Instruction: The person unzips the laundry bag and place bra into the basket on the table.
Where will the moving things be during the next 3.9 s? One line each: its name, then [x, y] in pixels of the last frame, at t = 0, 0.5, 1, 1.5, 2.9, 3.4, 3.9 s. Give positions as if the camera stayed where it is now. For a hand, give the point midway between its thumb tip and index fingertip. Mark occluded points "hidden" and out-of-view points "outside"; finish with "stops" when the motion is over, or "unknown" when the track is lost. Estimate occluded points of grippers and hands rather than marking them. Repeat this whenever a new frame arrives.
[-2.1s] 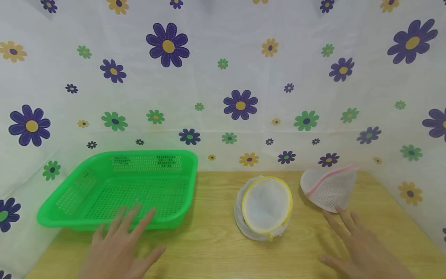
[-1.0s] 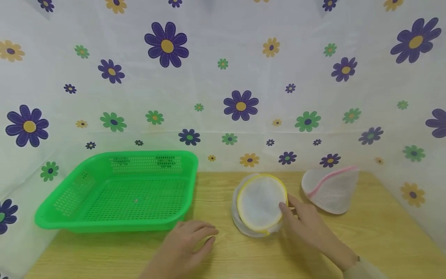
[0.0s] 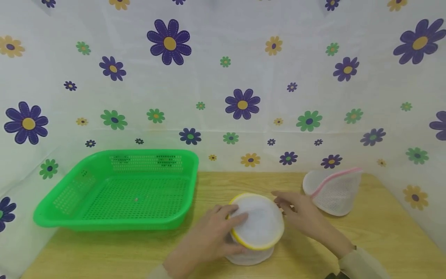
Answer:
left hand: [239, 226] [237, 230] [241, 224] [241, 226] [243, 217] [245, 216] [248, 215]
right hand: [265, 194] [267, 203] [271, 206] [271, 208] [271, 208] [265, 210] [260, 197]

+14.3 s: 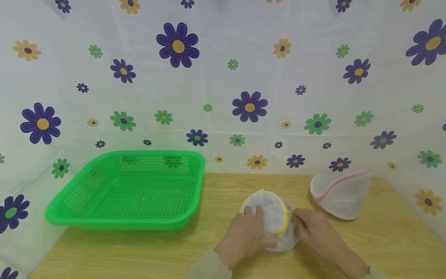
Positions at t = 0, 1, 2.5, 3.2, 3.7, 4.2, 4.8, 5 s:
right hand: [281, 216] [281, 219] [282, 222] [282, 224] [282, 226] [281, 229] [284, 227] [286, 223]

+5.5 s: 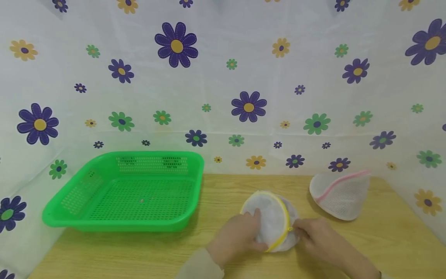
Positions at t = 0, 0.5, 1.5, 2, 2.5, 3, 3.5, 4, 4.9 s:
round white mesh laundry bag with yellow zipper: [270, 219] [270, 214] [270, 212] [270, 212] [270, 212] [270, 212] [269, 213] [270, 215] [268, 208]
left hand: [253, 225] [257, 218] [259, 216] [260, 217] [260, 216] [260, 216] [256, 218] [250, 226] [252, 213]

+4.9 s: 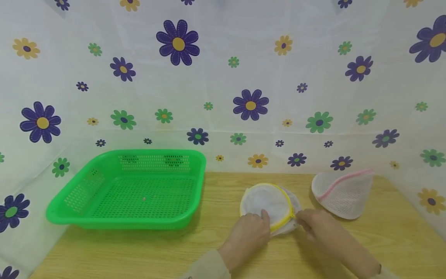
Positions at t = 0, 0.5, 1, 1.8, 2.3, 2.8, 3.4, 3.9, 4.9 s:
left hand: [254, 212] [253, 212] [254, 211] [254, 212] [255, 213] [255, 213] [254, 212] [255, 214] [254, 229]
right hand: [288, 220] [287, 223] [287, 227] [282, 230] [283, 231] [282, 231] [281, 234] [281, 234] [290, 223]

